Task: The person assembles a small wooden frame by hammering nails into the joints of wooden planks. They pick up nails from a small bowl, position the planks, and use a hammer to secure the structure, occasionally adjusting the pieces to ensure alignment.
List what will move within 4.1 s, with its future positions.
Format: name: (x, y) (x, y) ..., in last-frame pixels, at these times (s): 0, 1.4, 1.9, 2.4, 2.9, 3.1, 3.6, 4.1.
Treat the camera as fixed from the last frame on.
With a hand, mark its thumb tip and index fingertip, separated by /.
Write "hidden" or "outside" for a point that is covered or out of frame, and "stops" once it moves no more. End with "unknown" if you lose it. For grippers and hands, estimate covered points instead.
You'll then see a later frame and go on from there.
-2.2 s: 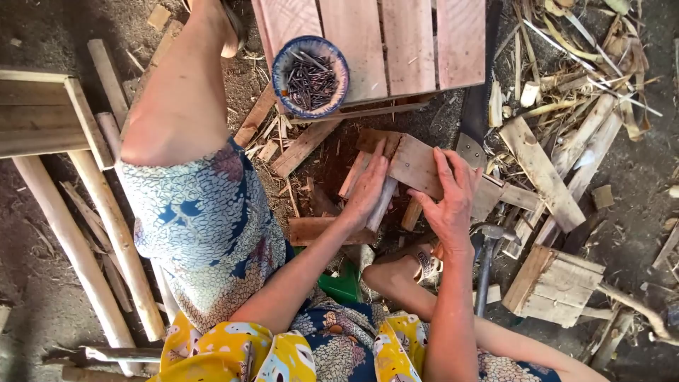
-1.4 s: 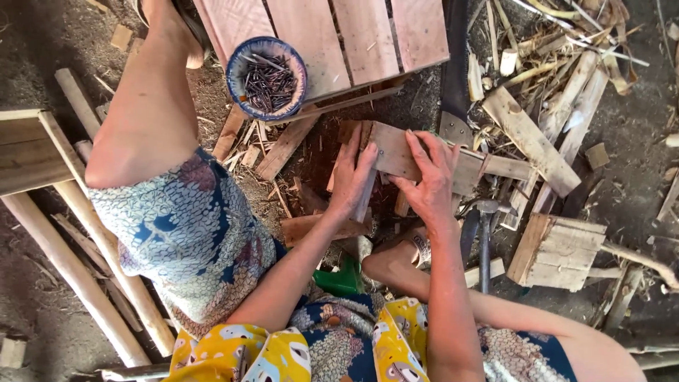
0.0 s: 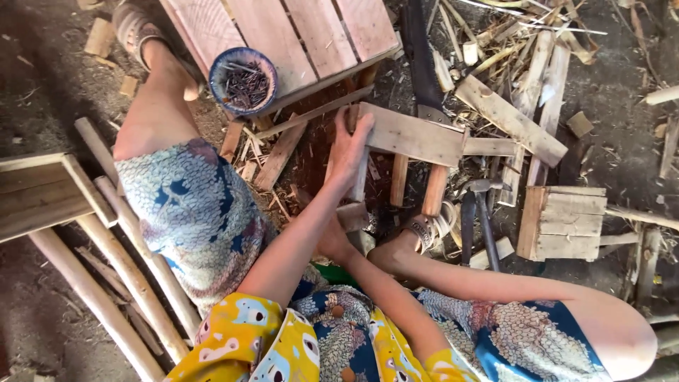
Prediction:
small wooden stool frame: (407, 144) (426, 133) (427, 127) (428, 134) (424, 134) (424, 138) (408, 140) (402, 142)
claw hammer: (485, 221) (485, 221) (487, 213) (491, 215) (487, 207) (512, 179) (437, 169) (425, 165)
left hand: (375, 110)/(347, 106) (396, 101)/(365, 93) (392, 98)/(362, 91) (400, 102)/(371, 96) (395, 105)/(366, 96) (395, 110)/(368, 98) (389, 107)/(365, 95) (387, 99)/(369, 102)
right hand: (309, 230)/(308, 215) (378, 151)/(384, 140) (469, 205)/(475, 200) (497, 222)/(519, 225) (484, 222)/(491, 221) (499, 187)/(503, 197) (437, 187)/(438, 169) (427, 183)/(428, 166)

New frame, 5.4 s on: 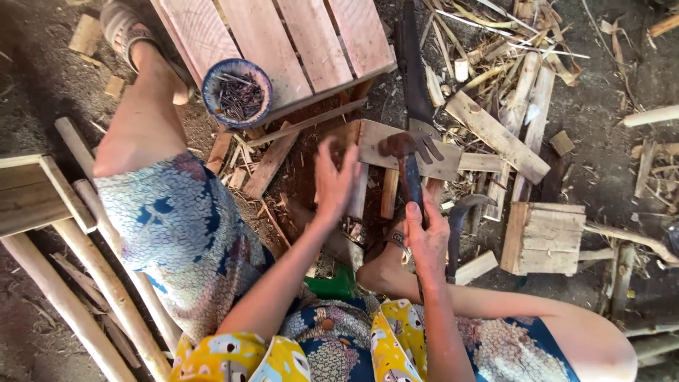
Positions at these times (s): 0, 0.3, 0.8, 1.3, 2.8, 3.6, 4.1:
small wooden stool frame: (395, 159) (393, 161) (390, 156) (388, 155) (389, 162) (404, 167) (411, 165)
claw hammer: (413, 187) (410, 186) (415, 186) (409, 173) (376, 133) (483, 185) (502, 189)
left hand: (359, 143)/(339, 135) (373, 180)/(350, 132) (367, 175)/(348, 130) (368, 174)/(348, 130) (369, 176)/(351, 133) (372, 181)/(355, 130) (370, 182)/(356, 132)
right hand: (410, 202)/(416, 186) (414, 204)/(419, 187) (426, 208)/(436, 185) (428, 201)/(434, 179) (436, 202)/(433, 180) (469, 197)/(477, 199) (461, 189)/(458, 191)

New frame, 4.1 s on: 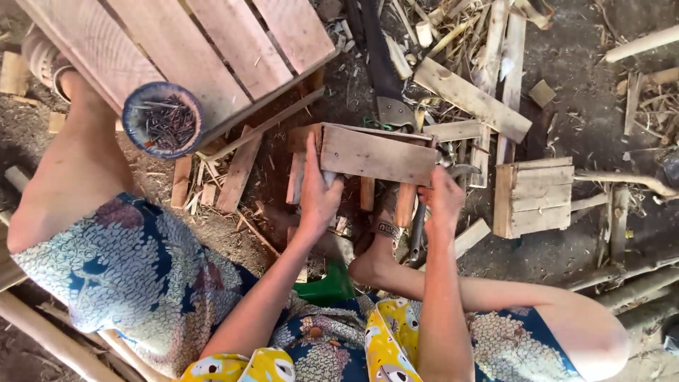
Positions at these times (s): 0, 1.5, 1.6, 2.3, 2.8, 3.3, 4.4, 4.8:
small wooden stool frame: (373, 159) (371, 157) (371, 160) (340, 166) (351, 171) (359, 180) (364, 154) (367, 153)
left hand: (335, 183)/(309, 133) (332, 184)/(303, 134) (326, 193)/(293, 138) (342, 197)/(364, 143) (368, 197)/(382, 168) (384, 201)/(397, 184) (386, 206)/(406, 198) (280, 174)/(283, 170)
right hand: (437, 170)/(437, 171) (430, 166)/(436, 155) (431, 169)/(441, 154) (391, 193)/(403, 166) (417, 200)/(421, 183) (432, 213)/(413, 196) (441, 188)/(429, 172) (438, 186)/(428, 176)

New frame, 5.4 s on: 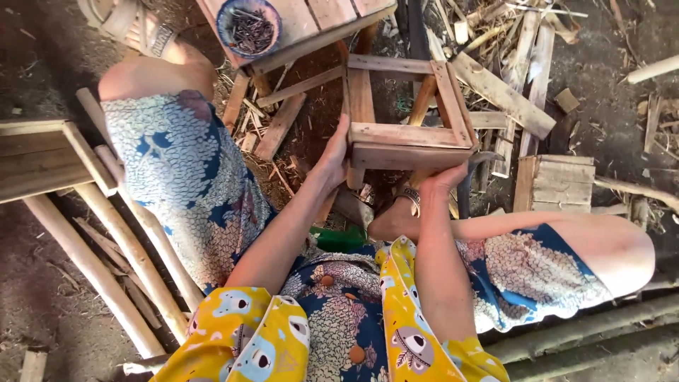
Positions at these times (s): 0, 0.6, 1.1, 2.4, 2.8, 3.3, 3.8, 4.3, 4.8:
small wooden stool frame: (407, 119) (405, 124) (406, 112) (414, 91) (392, 106) (395, 95) (390, 102) (392, 97) (389, 97)
short brown wooden plank: (368, 125) (368, 125) (368, 125) (368, 125) (368, 125) (368, 125) (368, 125) (368, 125) (354, 153)
left hand: (346, 109)/(349, 124) (347, 91)/(345, 107) (354, 80)/(342, 96) (383, 82)/(353, 84) (355, 67)/(330, 89) (371, 47)/(339, 69) (353, 59)/(335, 77) (353, 62)/(336, 78) (337, 154)/(330, 142)
right hand: (467, 150)/(459, 145) (489, 157)/(465, 147) (475, 150)/(464, 137) (488, 117)/(473, 119) (479, 117)/(442, 119) (456, 118)/(432, 126) (467, 109)/(424, 121) (456, 99)/(422, 117) (440, 101)/(420, 122)

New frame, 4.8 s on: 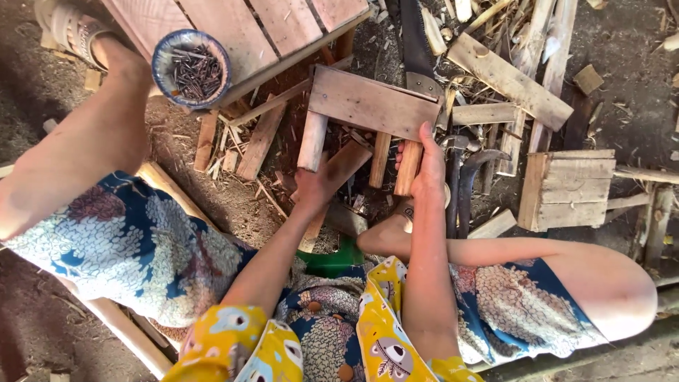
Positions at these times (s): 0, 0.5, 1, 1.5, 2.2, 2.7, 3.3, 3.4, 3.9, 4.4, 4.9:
small wooden stool frame: (371, 112) (371, 110) (372, 113) (371, 113) (372, 114) (373, 111) (362, 112) (360, 114) (352, 110) (350, 111) (353, 118)
short brown wooden plank: (337, 172) (326, 180) hidden hidden hidden (328, 179) (361, 150) (361, 149) (375, 138) hidden hidden
left hand: (321, 167)/(313, 151) (406, 165)/(410, 159) (396, 138)/(419, 91) (402, 136)/(419, 92) (404, 142)/(418, 93) (369, 174)/(366, 154) (369, 153)/(362, 156) (370, 152)/(368, 151) (374, 146)/(377, 138) (365, 152)/(364, 134) (402, 145)/(414, 82)
right hand: (431, 120)/(409, 140) (431, 123)/(412, 138) (437, 124)/(410, 143) (458, 123)/(411, 139) (443, 119)/(410, 140) (442, 116)/(409, 136) (429, 116)/(404, 135) (427, 116)/(407, 134) (408, 99)/(424, 112) (412, 102)/(419, 116) (418, 111)/(420, 124)

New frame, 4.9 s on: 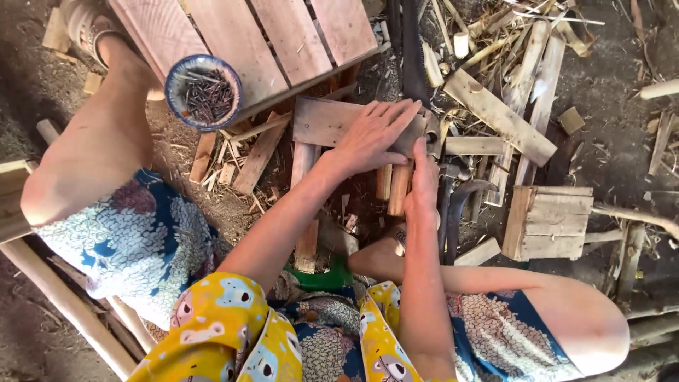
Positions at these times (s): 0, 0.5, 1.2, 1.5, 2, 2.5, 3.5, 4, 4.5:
left hand: (401, 162)/(416, 104) (406, 160)/(417, 107) (413, 148)/(416, 98) (413, 156)/(417, 107) (419, 156)/(429, 117) (421, 156)/(427, 107) (422, 148)/(425, 96) stops
right hand: (419, 131)/(417, 143) (417, 129)/(409, 141) (425, 132)/(411, 132) (423, 117)/(438, 132) (429, 75)/(426, 67) (394, 200)/(412, 172) (415, 167)/(424, 144) (380, 164)/(400, 152) (410, 161)/(418, 158)

